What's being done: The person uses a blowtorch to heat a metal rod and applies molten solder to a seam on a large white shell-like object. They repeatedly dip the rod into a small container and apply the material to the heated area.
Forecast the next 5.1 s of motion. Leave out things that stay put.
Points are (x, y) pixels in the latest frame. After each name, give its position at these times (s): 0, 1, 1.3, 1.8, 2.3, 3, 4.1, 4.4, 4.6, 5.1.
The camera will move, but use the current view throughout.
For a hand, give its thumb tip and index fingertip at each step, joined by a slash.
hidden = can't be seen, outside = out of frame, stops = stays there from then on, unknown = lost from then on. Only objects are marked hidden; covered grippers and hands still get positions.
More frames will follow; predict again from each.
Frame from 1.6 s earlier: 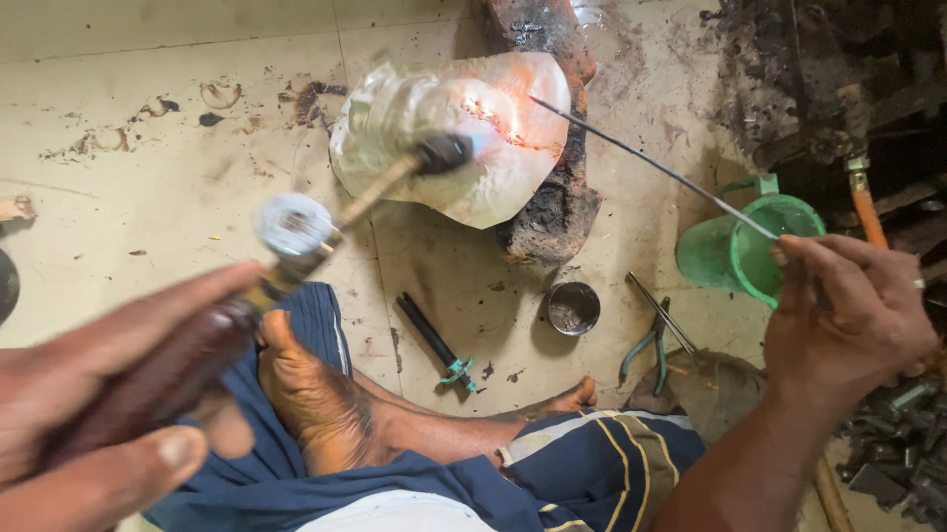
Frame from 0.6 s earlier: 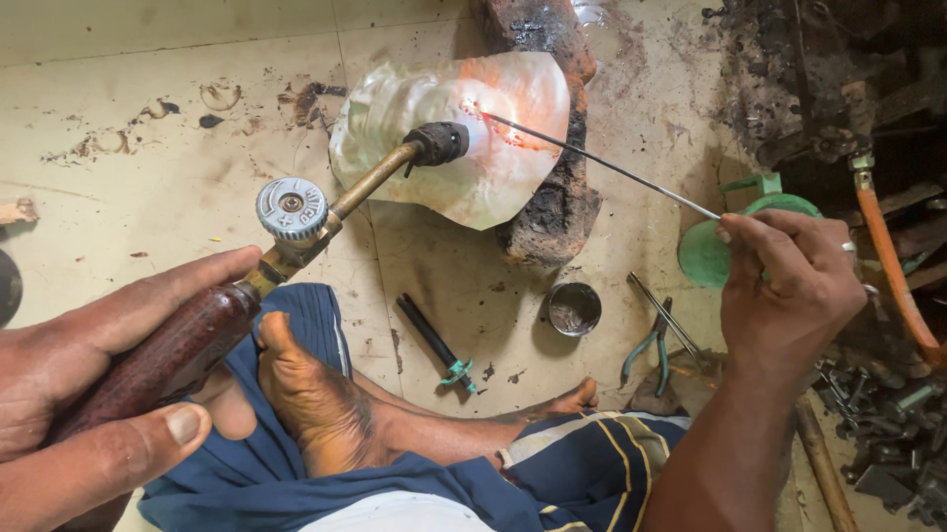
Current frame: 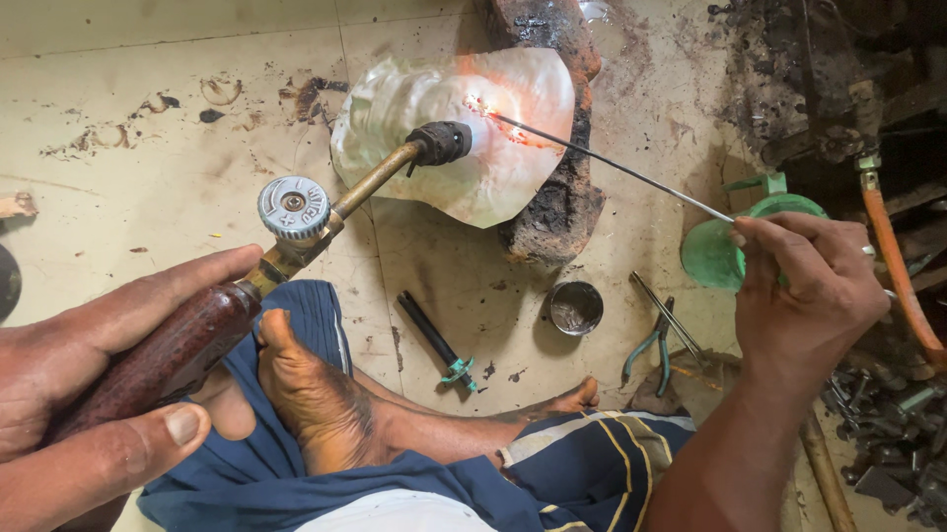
blowtorch with dark red handle: (278, 263) (276, 264) (276, 264) (268, 259) (263, 258) (263, 260) (26, 112) (15, 154) (203, 235) (420, 365)
thin metal rod: (616, 166) (621, 164) (621, 165) (618, 162) (613, 160) (616, 158) (651, 179) (545, 319) (516, 355) hidden
left hand: (181, 423)/(215, 285) (180, 428)/(211, 289) (179, 431)/(210, 291) (159, 436)/(193, 290) (154, 439)/(196, 285) (149, 446)/(190, 288) (116, 420)/(132, 252) (79, 434)/(103, 256) (108, 448)/(157, 271) (384, 471)/(389, 374)
right hand: (749, 230)/(749, 223) (753, 229)/(753, 219) (748, 226)/(756, 221) (751, 226)/(751, 215) (751, 225)/(748, 215) (757, 223)/(757, 222) (802, 255)/(804, 256) (650, 449)/(648, 426) (566, 440)/(566, 421) (432, 458)/(449, 397)

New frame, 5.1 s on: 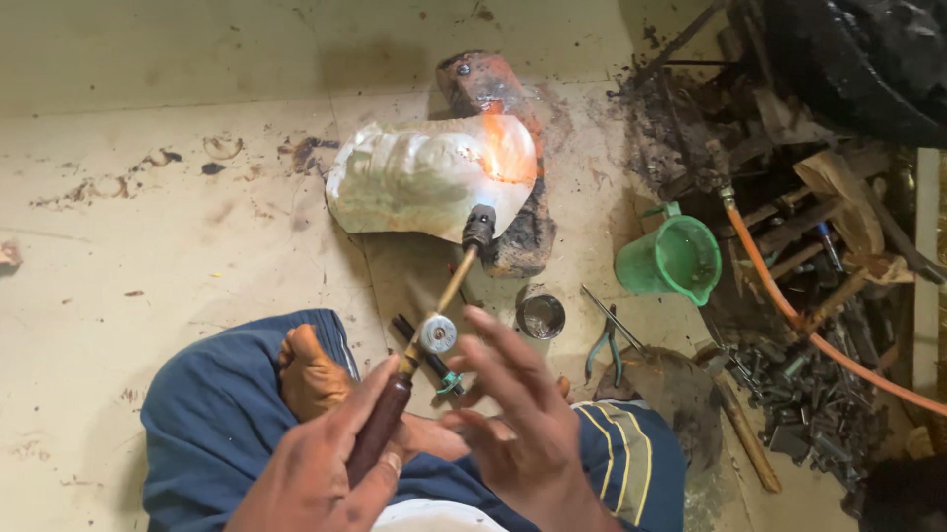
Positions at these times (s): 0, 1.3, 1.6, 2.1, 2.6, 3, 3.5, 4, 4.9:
blowtorch with dark red handle: (414, 355) (218, 336) (233, 326) (236, 322) (241, 316) (249, 314) (255, 317) (272, 308) (326, 280)
white shell-like metal mask: (432, 177) (432, 177) (432, 177) (432, 177) (432, 177) (432, 177) (432, 177) (476, 155) (506, 209)
teal-handled pliers: (607, 341) (627, 332) (623, 344) (619, 344) (699, 291) (646, 271) (561, 247) (577, 211) (622, 261)
metal tweezers: (613, 319) (613, 319) (647, 316) (691, 280) stops
left hand: (392, 450)/(386, 366) (222, 412)/(222, 361) (236, 400)/(236, 352) (237, 394)/(239, 350) (240, 390)/(242, 343) (250, 383)/(253, 342) (260, 383)/(268, 351) (275, 379)/(287, 358) (306, 334)/(322, 322)
right hand: (451, 412)/(467, 353) (592, 341)/(620, 337) (597, 341)/(611, 332) (605, 313)/(604, 332) (685, 325)/(671, 335) (657, 292)/(645, 313) (554, 258)/(560, 283) (568, 223)/(578, 255) (618, 280)/(633, 269)

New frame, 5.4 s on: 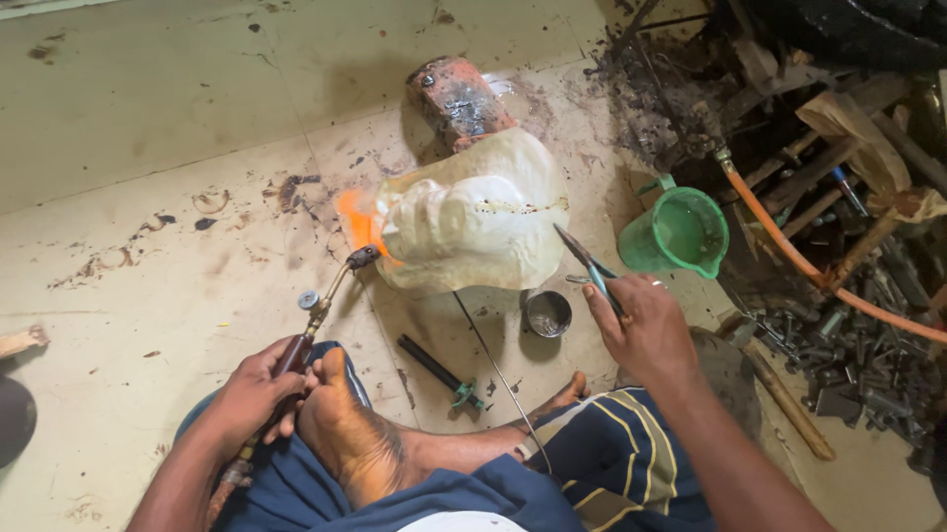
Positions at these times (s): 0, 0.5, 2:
blowtorch with dark red handle: (314, 322) (298, 331) (191, 379)
teal-handled pliers: (589, 266) (582, 280) (629, 346)
left hand: (305, 379)/(316, 359) (289, 385)/(296, 356) (202, 457)/(208, 404)
right hand: (587, 292)/(599, 294) (581, 301)/(599, 314) (616, 275)/(606, 265)

